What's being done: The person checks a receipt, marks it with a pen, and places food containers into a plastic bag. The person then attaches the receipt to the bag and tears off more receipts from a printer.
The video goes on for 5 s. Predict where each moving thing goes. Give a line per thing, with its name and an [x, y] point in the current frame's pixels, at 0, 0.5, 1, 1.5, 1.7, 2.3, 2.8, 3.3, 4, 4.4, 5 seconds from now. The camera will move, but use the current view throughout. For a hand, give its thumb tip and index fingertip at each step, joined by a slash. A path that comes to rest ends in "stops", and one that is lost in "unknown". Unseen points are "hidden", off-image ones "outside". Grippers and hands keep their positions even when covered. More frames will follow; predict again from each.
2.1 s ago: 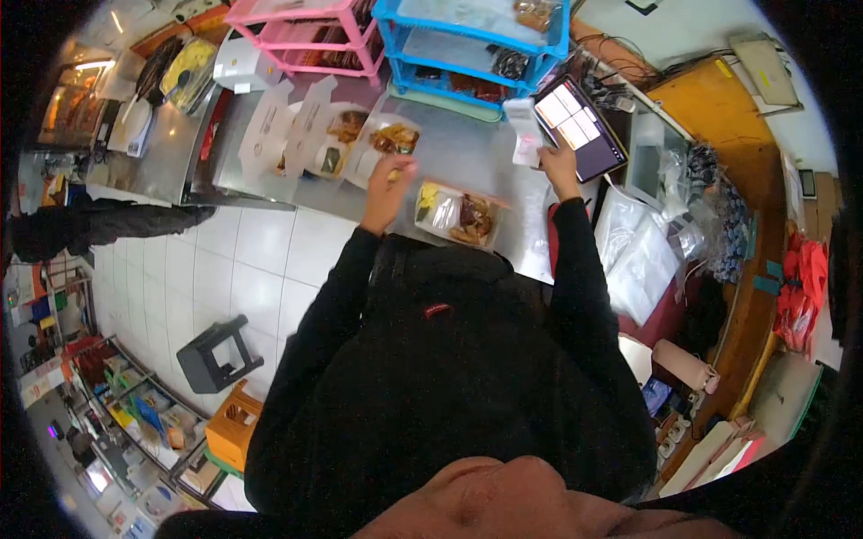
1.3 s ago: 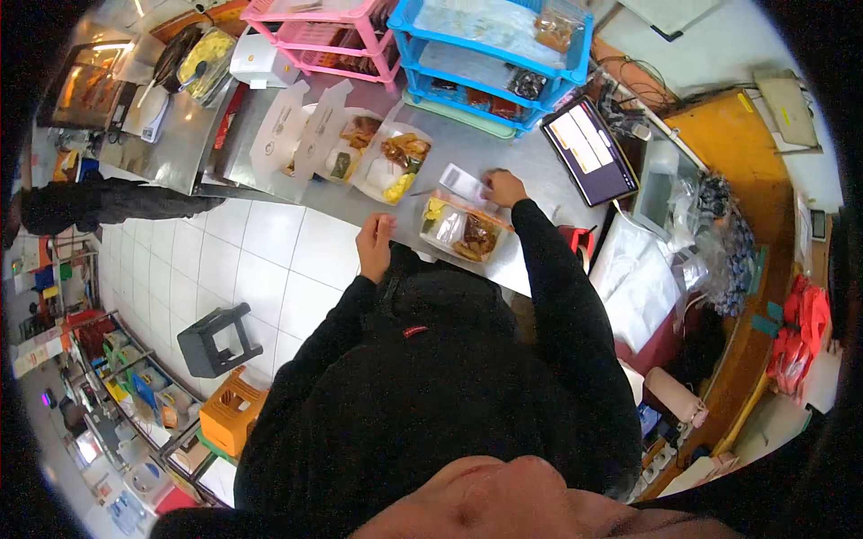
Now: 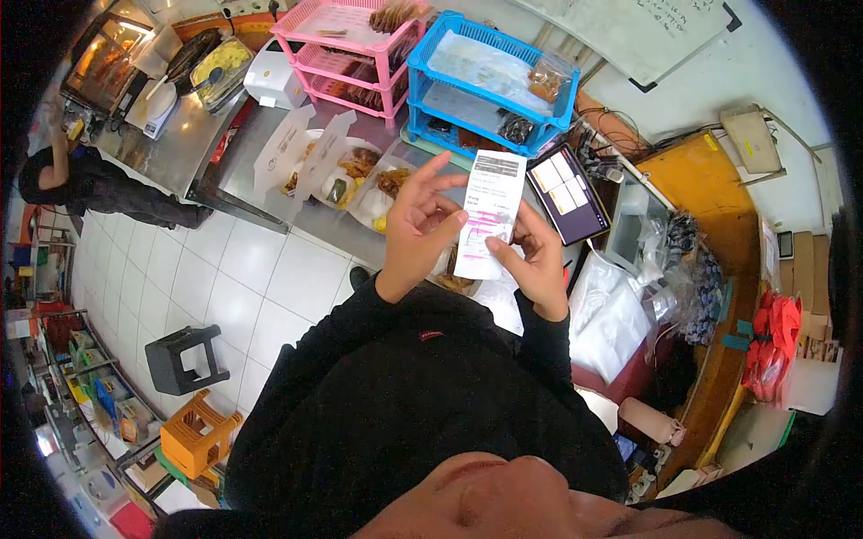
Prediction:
white receipt with pink marks: [489, 214] [497, 215] [501, 214] [488, 222] [488, 222] [489, 220] [544, 200] [544, 211] [540, 217] [540, 218] [502, 187]
orange Mang Katsu food box: [456, 276] [456, 276] [456, 276] [449, 261] [456, 254] stops
left hand: [467, 217]/[446, 156] [477, 216]/[456, 152] [438, 187]/[438, 166] [425, 248]/[422, 235] [427, 236]/[427, 237] [385, 229]/[394, 236] [387, 225]/[394, 227] [386, 225]/[392, 225] [387, 227]/[388, 228] [387, 227]/[388, 229] [418, 212]/[418, 209]
right hand: [490, 241]/[503, 189] [498, 241]/[511, 192] [507, 226]/[517, 223] [469, 274]/[480, 258] [482, 260]/[483, 248] [492, 233]/[502, 228] [544, 211]/[536, 195] [555, 216]/[538, 195] [549, 232]/[535, 203] [549, 232]/[538, 199] [516, 209]/[529, 192]

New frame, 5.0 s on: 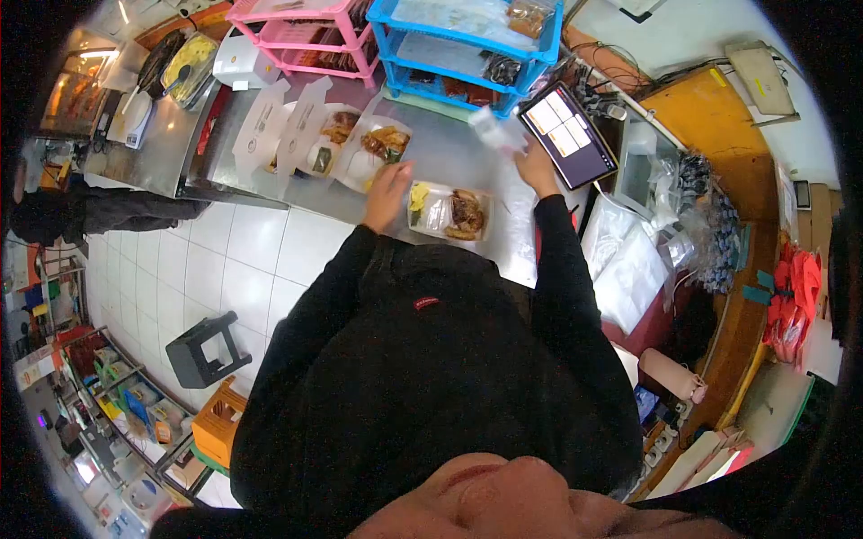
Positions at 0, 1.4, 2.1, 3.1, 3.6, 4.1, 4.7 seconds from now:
white receipt with pink marks: [495, 132] [472, 171] stops
orange Mang Katsu food box: [449, 213] [449, 211] [464, 212] [488, 213] [506, 166] [469, 198] [452, 179]
left hand: [404, 170]/[404, 166] [434, 220]/[443, 187] [443, 239]/[462, 195] [461, 238]/[481, 186] [492, 206]/[487, 137] [464, 209]/[459, 180] [451, 193]/[442, 161]
right hand: [512, 154]/[524, 136] [465, 229]/[472, 191] [465, 239]/[466, 201] [550, 308]/[554, 310] [502, 203]/[516, 234] [482, 206]/[496, 221] [498, 186]/[514, 168]

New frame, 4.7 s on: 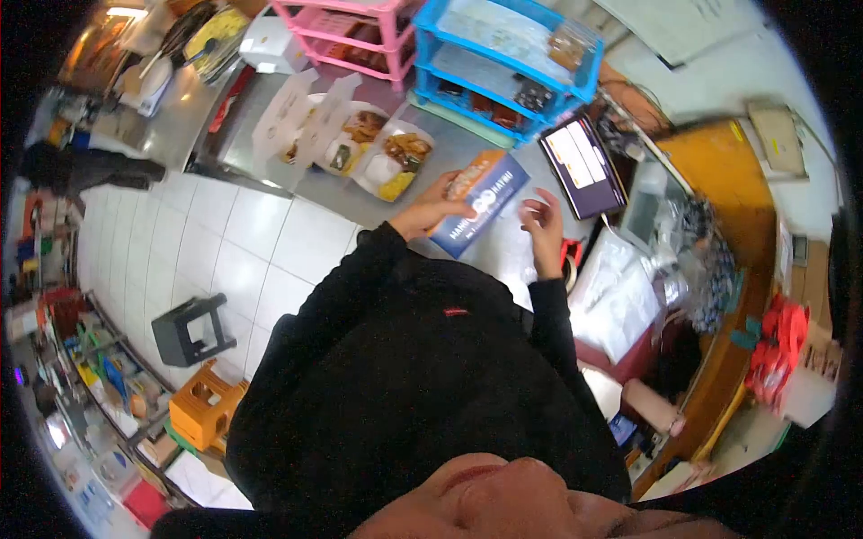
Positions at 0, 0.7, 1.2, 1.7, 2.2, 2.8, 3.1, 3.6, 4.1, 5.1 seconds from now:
orange Mang Katsu food box: [477, 201] [431, 216] [430, 216] hidden hidden hidden hidden hidden hidden hidden
orange Mang Katsu food box: [395, 160] [395, 160] [403, 167] [440, 217] [442, 220] [444, 214] stops
left hand: [474, 213]/[465, 179] [428, 223]/[409, 186] [371, 194]/[358, 170] [400, 199]/[397, 193] [411, 214]/[413, 203] [406, 197]/[406, 202] [410, 192]/[403, 199] [408, 191]/[405, 201] [420, 203]/[407, 179] [421, 239]/[443, 220]
right hand: [517, 212]/[534, 196] [439, 157]/[444, 134] [449, 158]/[448, 147] [485, 209]/[484, 215] [471, 228]/[478, 201] [486, 211]/[478, 208] [486, 203]/[482, 209] [487, 209]/[480, 212] [468, 211]/[490, 198] [465, 239]/[454, 218]

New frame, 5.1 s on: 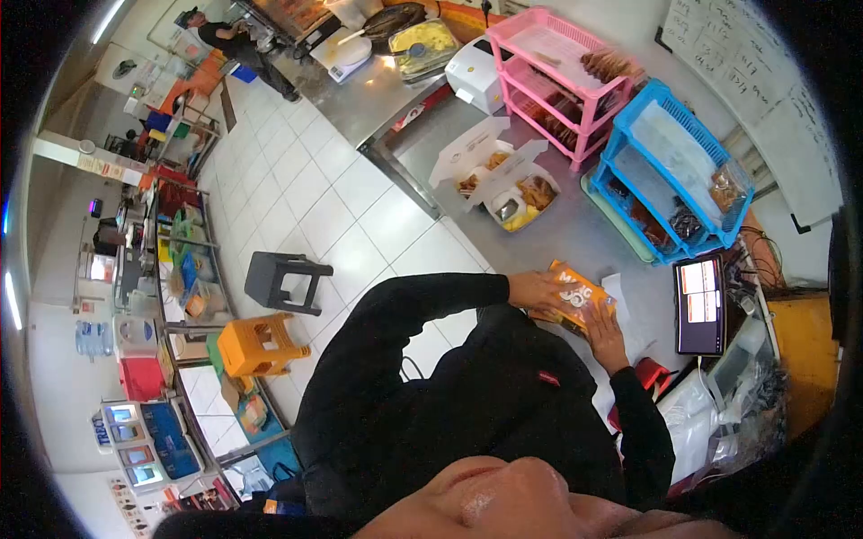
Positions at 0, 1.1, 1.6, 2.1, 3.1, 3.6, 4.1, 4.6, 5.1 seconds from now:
white receipt with pink marks: [615, 292] [611, 289] [646, 292] [654, 319] [590, 263] stops
orange Mang Katsu food box: [574, 296] [581, 303] [581, 303] [583, 304] [587, 309] [591, 308] [609, 303] [618, 290] [608, 299]
left hand: [550, 314]/[576, 307] [558, 322]/[580, 315] [556, 322]/[580, 315] [555, 321]/[579, 315] [564, 329]/[589, 296] [563, 324]/[610, 291] [585, 326]/[620, 279] [606, 316]/[626, 253] [599, 305]/[619, 293]
right hand: [584, 331]/[585, 308] [610, 322]/[618, 311] [648, 309]/[647, 297] [658, 352]/[663, 327] [648, 332]/[656, 327] [646, 423]/[643, 424] [605, 423]/[600, 424] [613, 319]/[613, 339] [613, 318]/[613, 332]

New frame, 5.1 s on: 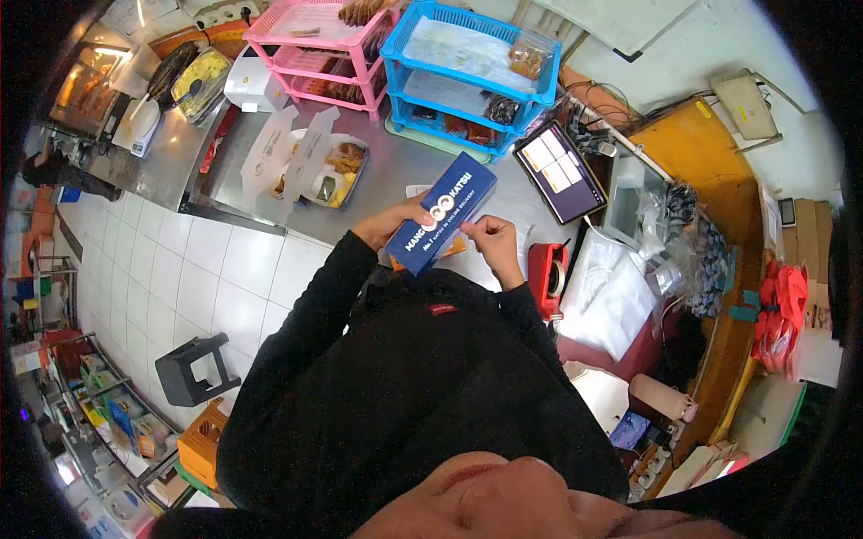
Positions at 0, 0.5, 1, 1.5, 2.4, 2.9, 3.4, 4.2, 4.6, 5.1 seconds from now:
orange Mang Katsu food box: [442, 213] [422, 231] hidden hidden hidden hidden [443, 247] stops
orange Mang Katsu food box: [333, 171] [333, 171] [334, 174] [429, 228] [440, 241] [451, 222] [456, 231] [459, 218] stops
left hand: [433, 223]/[454, 202] [413, 233]/[393, 193] [324, 204]/[309, 199] [384, 236]/[391, 208] [437, 205]/[439, 228] [456, 196]/[451, 225] [431, 143]/[452, 161] [434, 198]/[443, 182] [439, 172]/[438, 181] [442, 183]/[439, 191]
right hand: [464, 228]/[473, 240] [437, 216]/[439, 215] [354, 147]/[355, 141] [478, 207]/[478, 218] [487, 252]/[465, 242] [501, 234]/[488, 231] [538, 243]/[539, 243] [475, 242]/[509, 241] [492, 234]/[494, 236] [475, 241]/[477, 245]

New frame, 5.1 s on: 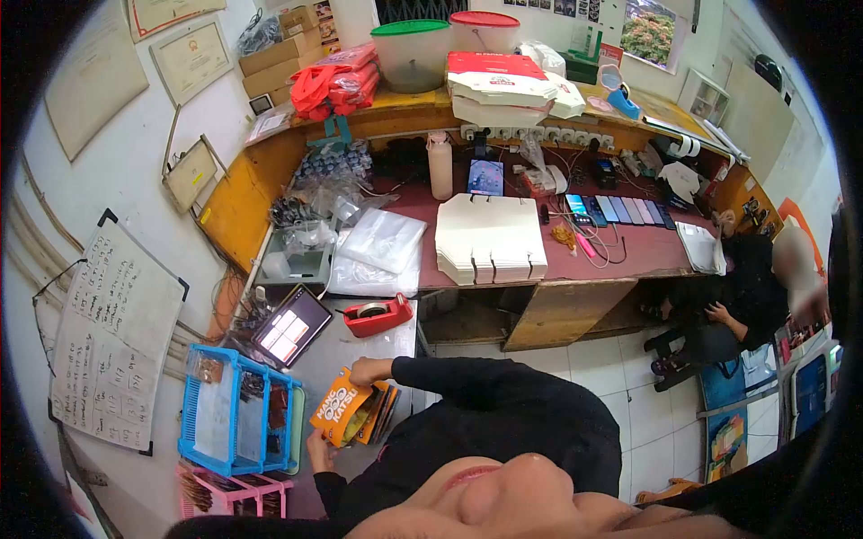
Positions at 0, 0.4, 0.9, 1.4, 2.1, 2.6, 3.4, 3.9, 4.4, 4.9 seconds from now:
left hand: [318, 423]/[327, 424] [333, 418]/[311, 409] [349, 430]/[350, 409] [362, 423]/[322, 391] [364, 420]/[323, 385] [361, 414]/[319, 382] [350, 405]/[324, 388] [342, 402]/[347, 390] [363, 414]/[324, 382] [355, 515]/[358, 516]
right hand: [351, 389]/[357, 385] [344, 388]/[337, 361] [371, 407]/[337, 408] [370, 408]/[343, 399] [402, 295]/[410, 289] [402, 318]/[404, 319] [354, 391]/[373, 388] [354, 393]/[372, 393] [394, 427]/[395, 425] [384, 474]/[384, 469]

